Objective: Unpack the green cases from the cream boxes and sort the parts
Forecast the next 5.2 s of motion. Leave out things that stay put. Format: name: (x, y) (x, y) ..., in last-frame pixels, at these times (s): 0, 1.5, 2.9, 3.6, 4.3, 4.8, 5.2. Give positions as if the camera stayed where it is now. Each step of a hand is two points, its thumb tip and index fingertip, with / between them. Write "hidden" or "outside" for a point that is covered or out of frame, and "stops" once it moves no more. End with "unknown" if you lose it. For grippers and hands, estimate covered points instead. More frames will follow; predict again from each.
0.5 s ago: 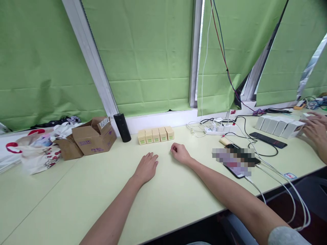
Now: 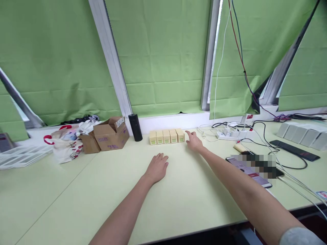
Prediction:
cream box with green label: (181, 136) (175, 158) (174, 158) (174, 158) (174, 153) stops
left hand: (167, 163)/(168, 160) (167, 163)/(169, 159) (164, 161)/(167, 156) (178, 164)/(169, 153) (169, 156)/(171, 151) (170, 159)/(174, 153) (171, 160)/(174, 155)
right hand: (188, 141)/(186, 132) (177, 160)/(176, 147) (182, 160)/(179, 149) (185, 155)/(182, 147) (179, 159)/(180, 147) (179, 159)/(178, 149) (179, 161)/(177, 149)

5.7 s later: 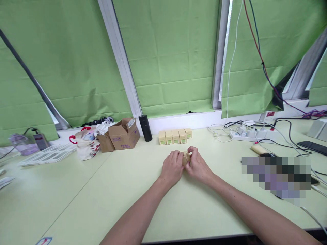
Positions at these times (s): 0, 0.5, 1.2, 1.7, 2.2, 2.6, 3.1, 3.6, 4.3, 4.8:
cream box with green label: (185, 158) (184, 156) (183, 155) (182, 153) (182, 154) (180, 155) (182, 155) (183, 155) (182, 154) (176, 149)
small green and white case: hidden hidden (180, 156) (180, 155) (180, 155) (181, 156) (184, 157) (185, 157) (187, 152) (194, 148)
left hand: (182, 165)/(185, 157) (180, 163)/(180, 152) (179, 162)/(182, 152) (179, 161)/(179, 147) (179, 162)/(180, 148) (179, 162)/(180, 148) (180, 163)/(183, 149) (180, 163)/(185, 150) (178, 160)/(181, 147) (175, 156)/(172, 143)
right hand: (189, 164)/(187, 153) (192, 153)/(191, 146) (198, 156)/(185, 151) (191, 156)/(183, 151) (192, 157)/(189, 158) (190, 161)/(184, 155) (188, 157)/(185, 155) (187, 155)/(187, 158) (191, 149)/(191, 152) (199, 143)/(199, 146)

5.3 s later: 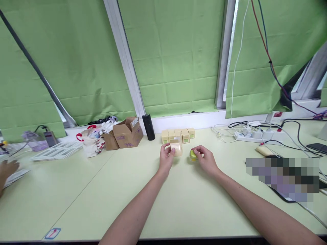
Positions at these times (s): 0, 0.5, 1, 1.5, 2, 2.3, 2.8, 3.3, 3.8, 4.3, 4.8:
cream box with green label: (176, 148) (176, 145) (177, 147) (184, 150) (187, 146) (187, 147) (185, 147) (185, 149) (185, 149) (187, 147) (187, 147)
left hand: (176, 148)/(170, 145) (171, 146)/(172, 146) (174, 147)/(175, 146) (177, 149)/(179, 146) (186, 158)/(182, 144) (185, 156)/(182, 145) (185, 156)/(182, 146) (184, 157)/(182, 148) (185, 157)/(182, 148) (184, 156)/(182, 145) (185, 158)/(182, 145)
right hand: (194, 150)/(193, 152) (192, 153)/(190, 155) (190, 153)/(188, 150) (187, 154)/(187, 151) (191, 149)/(191, 147) (189, 151)/(189, 148) (189, 152)/(190, 148) (188, 154)/(188, 149) (187, 154)/(188, 151) (190, 151)/(188, 148) (190, 152)/(189, 149)

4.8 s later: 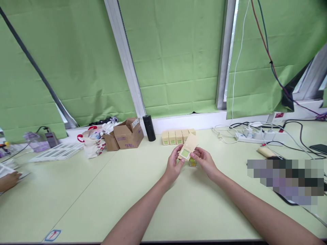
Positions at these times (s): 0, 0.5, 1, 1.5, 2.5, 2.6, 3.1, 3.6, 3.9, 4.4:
cream box with green label: (188, 148) (188, 148) (189, 148) (189, 150) (187, 154) (187, 154) (190, 149) (196, 157) (167, 140) (156, 153)
left hand: (186, 159)/(183, 146) (186, 158)/(182, 147) (182, 154)/(182, 149) (191, 160)/(183, 149) (183, 154)/(187, 155) (183, 154)/(187, 155) (184, 158)/(186, 152) (181, 160)/(190, 156) (166, 146)/(167, 148) (152, 151)/(150, 151)
right hand: (191, 153)/(190, 150) (192, 151)/(189, 150) (193, 149)/(193, 149) (193, 150)/(189, 148) (192, 151)/(193, 156) (192, 152)/(194, 156) (193, 152)/(193, 150) (194, 154)/(193, 147) (194, 151)/(194, 147) (196, 151)/(196, 149)

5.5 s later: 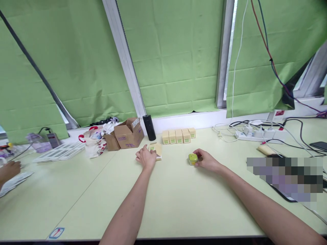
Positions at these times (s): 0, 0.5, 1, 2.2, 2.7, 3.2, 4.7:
small green and white case: (193, 159) (191, 150) (191, 150) (185, 154) (187, 156) (180, 150) (180, 153)
clear plastic holder with yellow piece: (193, 163) (191, 155) (192, 155) (189, 156) (190, 158) (189, 154) hidden
left hand: (151, 151)/(147, 146) (169, 151)/(170, 144) (179, 148)/(181, 145) (182, 150)/(180, 152) (181, 153)/(182, 155) (176, 148)/(175, 151) (178, 154)/(177, 155)
right hand: (197, 165)/(194, 156) (192, 156)/(190, 149) (197, 148)/(188, 149) (188, 163)/(190, 148) (187, 161)/(189, 149) (190, 158)/(190, 147) (203, 147)/(198, 142)

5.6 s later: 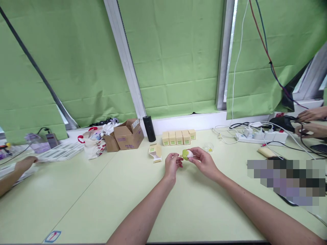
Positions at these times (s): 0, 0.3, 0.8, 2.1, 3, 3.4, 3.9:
left hand: (179, 155)/(178, 156) (178, 154)/(175, 153) (183, 154)/(179, 150) (186, 157)/(187, 155) (186, 157)/(185, 152) (190, 158)/(186, 153) (190, 157)/(186, 153)

